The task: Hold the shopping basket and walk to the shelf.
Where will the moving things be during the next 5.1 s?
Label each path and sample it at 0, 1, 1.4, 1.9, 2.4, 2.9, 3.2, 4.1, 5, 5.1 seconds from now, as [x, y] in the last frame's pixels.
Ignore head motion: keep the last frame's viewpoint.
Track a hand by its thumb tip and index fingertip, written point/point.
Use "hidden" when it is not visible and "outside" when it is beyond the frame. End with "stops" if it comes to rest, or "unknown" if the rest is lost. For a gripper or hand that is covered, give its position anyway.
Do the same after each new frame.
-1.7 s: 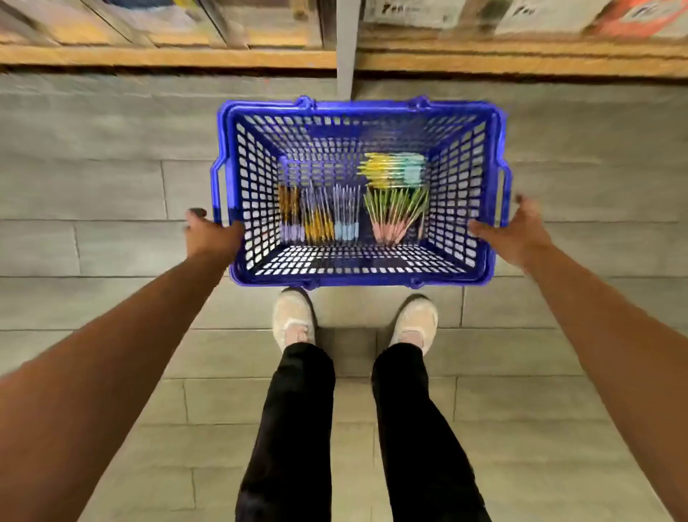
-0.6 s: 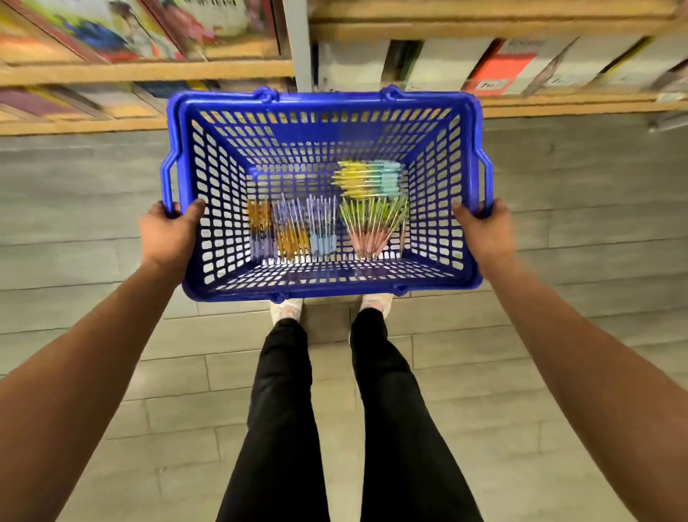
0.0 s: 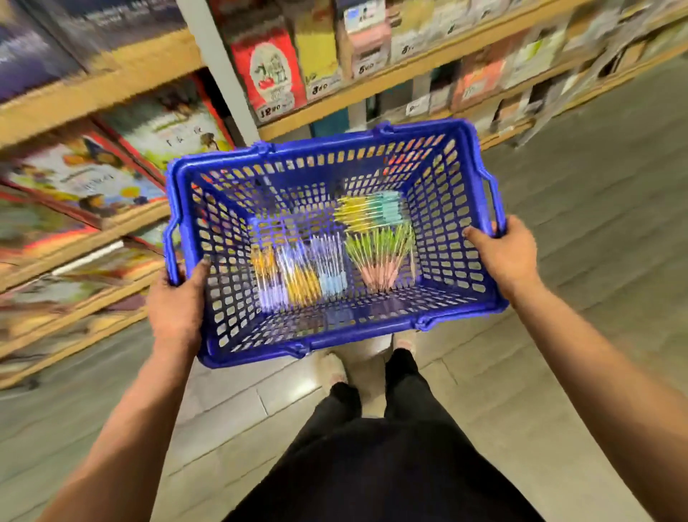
blue shopping basket: [335, 243] outside outside outside outside outside outside outside outside outside
left hand: [207, 253]/[200, 258] [656, 179]/[624, 178] outside outside outside outside outside outside outside outside
right hand: [472, 229]/[487, 229] outside outside outside outside outside outside outside outside outside

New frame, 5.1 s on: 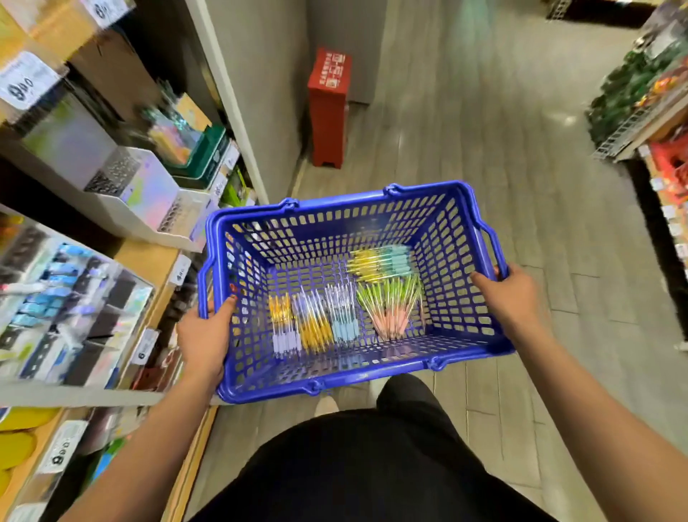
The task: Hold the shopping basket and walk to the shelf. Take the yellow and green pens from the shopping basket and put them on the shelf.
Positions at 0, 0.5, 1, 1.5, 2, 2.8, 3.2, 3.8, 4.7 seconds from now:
blue shopping basket: [355, 292] [321, 244] [318, 256] [310, 273] [302, 299] [297, 316] [294, 315] [295, 317] [296, 324]
left hand: [233, 296]/[228, 308] [241, 297]/[239, 306] [291, 335]/[299, 343] [278, 340]/[286, 351] [279, 357]/[285, 370] [280, 363]/[287, 372] [276, 360]/[283, 369] [286, 362]/[289, 374] [303, 322]/[306, 321]
right hand: [472, 273]/[485, 273] [387, 173]/[394, 170] [345, 167]/[350, 161] [331, 188]/[336, 182] [319, 231]/[322, 226] [312, 266]/[312, 260] [308, 268]/[310, 261] [312, 269]/[314, 260] [309, 300]/[305, 302]

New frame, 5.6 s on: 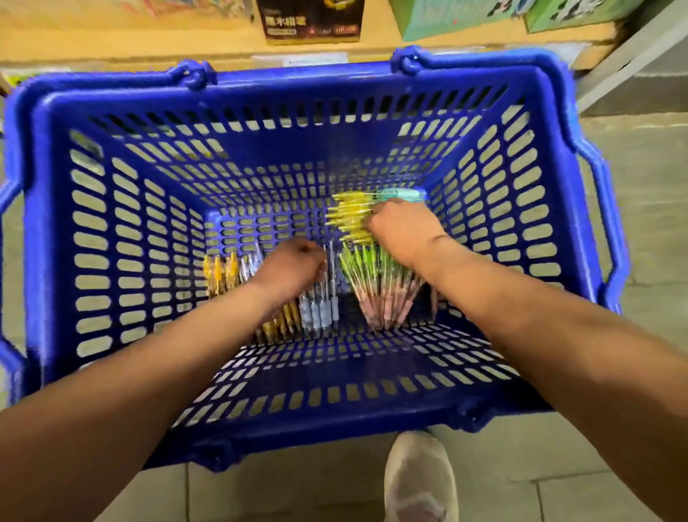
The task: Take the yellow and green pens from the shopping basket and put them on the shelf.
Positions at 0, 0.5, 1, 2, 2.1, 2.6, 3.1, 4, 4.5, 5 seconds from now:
bunch of yellow and green pens: [363, 213] [363, 213] [363, 213] [315, 221] [312, 212] [291, 231] [300, 227] [280, 234] [294, 225] [270, 230]
left hand: [321, 254]/[328, 265] [321, 250]/[326, 262] [326, 250]/[330, 263] [321, 206]/[333, 209] [310, 194]/[320, 196] [295, 214]/[301, 214] [301, 198]/[317, 204] [285, 211]/[293, 216] [294, 200]/[290, 204] [271, 205]/[274, 212]
right hand: [392, 226]/[375, 224] [389, 229]/[382, 229] [392, 235]/[386, 239] [310, 229]/[314, 235] [318, 227]/[320, 229] [379, 251]/[378, 245] [300, 232]/[304, 233] [381, 209]/[385, 213] [301, 231]/[299, 236] [396, 200]/[373, 185]

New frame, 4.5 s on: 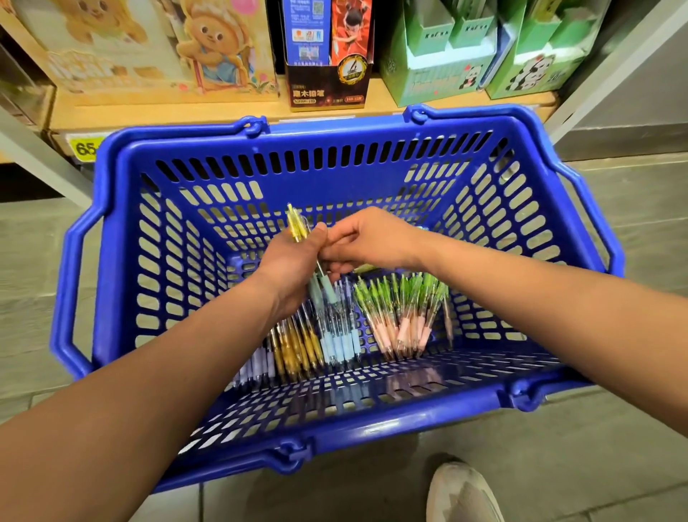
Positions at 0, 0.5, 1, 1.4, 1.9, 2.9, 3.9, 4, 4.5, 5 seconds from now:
bunch of yellow and green pens: [313, 256] [291, 259] [295, 262] [309, 250] [295, 266] [307, 256] [299, 259] stops
left hand: [320, 225]/[312, 233] [299, 231]/[302, 237] [302, 233]/[300, 235] [313, 215]/[316, 224] [308, 242]/[309, 252] [321, 219]/[330, 232] [312, 233]/[312, 237] [316, 229]/[316, 233] [327, 217]/[314, 230] [321, 245]/[311, 238]
right hand: [327, 253]/[325, 257] [403, 230]/[380, 220] [373, 222]/[378, 218] [320, 247]/[329, 256] [379, 271]/[372, 263] [323, 232]/[325, 237] [365, 225]/[367, 227] [345, 222]/[346, 228] [320, 237]/[310, 230] [402, 243]/[381, 237]

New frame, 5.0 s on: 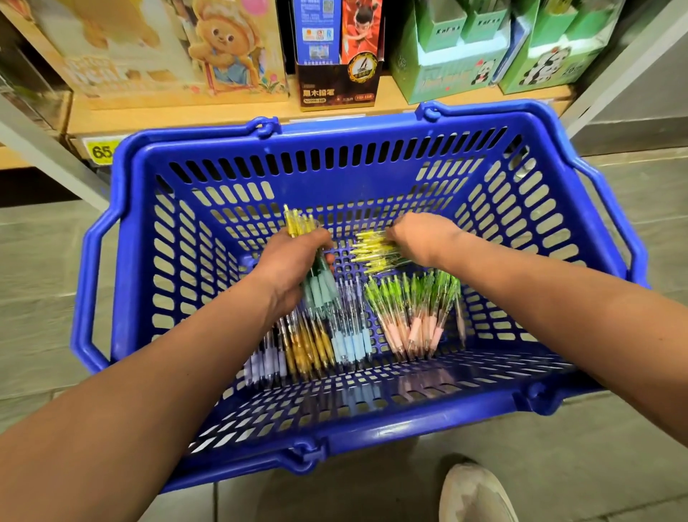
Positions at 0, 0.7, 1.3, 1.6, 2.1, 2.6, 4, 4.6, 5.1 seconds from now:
left hand: [332, 244]/[322, 238] [329, 218]/[320, 237] [329, 233]/[309, 237] [326, 239]/[318, 244] [324, 238]/[325, 244] [323, 239]/[323, 244] [327, 244]/[327, 249] [330, 242]/[332, 248] [336, 243]/[333, 248]
right hand: [413, 242]/[392, 236] [327, 245]/[330, 242] [406, 254]/[396, 244] [418, 257]/[408, 256] [415, 257]/[414, 256] [423, 266]/[422, 258] [404, 260]/[398, 252] [412, 253]/[411, 256] [363, 241]/[362, 242]

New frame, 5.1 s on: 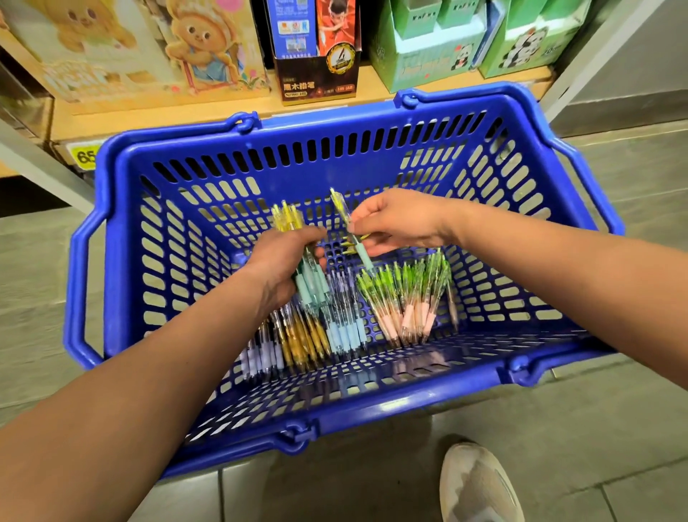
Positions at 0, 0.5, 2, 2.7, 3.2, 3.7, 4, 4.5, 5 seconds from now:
single yellow and green pen: [351, 231] [334, 216] hidden hidden hidden hidden hidden hidden hidden
right hand: [350, 231]/[349, 232] [336, 227]/[334, 209] unknown

